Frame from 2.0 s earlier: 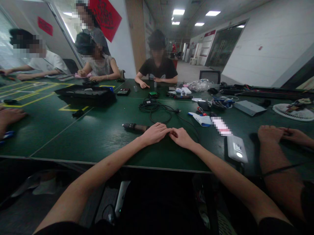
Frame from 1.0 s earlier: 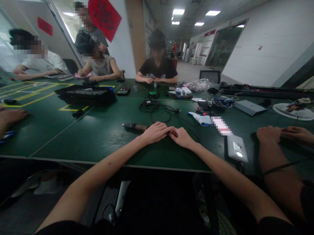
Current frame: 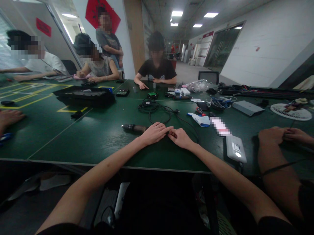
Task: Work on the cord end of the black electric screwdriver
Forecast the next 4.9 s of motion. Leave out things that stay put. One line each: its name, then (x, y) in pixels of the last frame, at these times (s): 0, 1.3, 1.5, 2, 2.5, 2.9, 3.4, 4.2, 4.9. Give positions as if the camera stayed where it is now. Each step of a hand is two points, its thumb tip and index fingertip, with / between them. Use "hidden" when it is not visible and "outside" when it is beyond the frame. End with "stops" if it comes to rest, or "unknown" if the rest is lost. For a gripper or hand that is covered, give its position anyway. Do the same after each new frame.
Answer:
black electric screwdriver: (141, 129) (141, 129) (141, 129) (140, 129) (140, 129) (141, 129) (141, 129) (140, 129) (115, 128)
left hand: (165, 134)/(172, 127) (166, 134)/(174, 127) (165, 135)/(173, 127) (166, 135)/(173, 127) (165, 134)/(173, 127) (165, 134)/(173, 127) (165, 135)/(173, 128) (165, 135)/(166, 132) (142, 127)/(143, 126)

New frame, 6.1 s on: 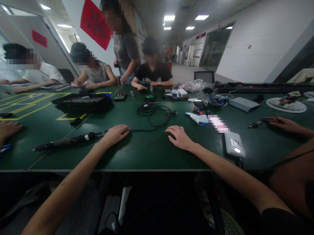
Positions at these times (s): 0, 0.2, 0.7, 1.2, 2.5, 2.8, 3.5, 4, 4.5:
black electric screwdriver: (69, 142) (86, 139) (128, 137) (132, 135) (135, 135) stops
black power cord: (155, 119) (157, 122) (158, 118) (160, 117) stops
left hand: (129, 132)/(128, 132) (141, 137)/(141, 137) (180, 143)/(179, 140) (160, 130)/(161, 129) (160, 139)/(160, 136) (163, 138)/(161, 136) (161, 139)/(162, 135) (162, 139)/(162, 135) (162, 141)/(162, 138)
right hand: (170, 136)/(165, 132) (167, 137)/(162, 133) (179, 128)/(175, 130) (175, 134)/(174, 137) (176, 136)/(173, 138) (180, 142)/(180, 141) (167, 142)/(167, 142) (166, 138)/(166, 138) (166, 143)/(170, 144)

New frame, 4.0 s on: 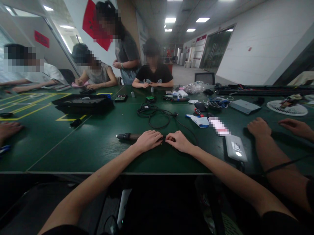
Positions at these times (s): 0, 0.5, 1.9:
right hand: (166, 141)/(166, 141) (166, 145)/(170, 146) (168, 141)/(168, 140)

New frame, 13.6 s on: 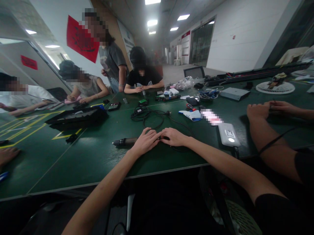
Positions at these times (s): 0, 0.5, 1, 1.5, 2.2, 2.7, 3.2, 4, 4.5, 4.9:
left hand: (158, 141)/(164, 132) (157, 140)/(164, 132) (158, 140)/(164, 132) (158, 140)/(165, 133) (158, 140)/(164, 132) (158, 140)/(164, 133) (159, 141)/(162, 134) (158, 141)/(158, 139) stops

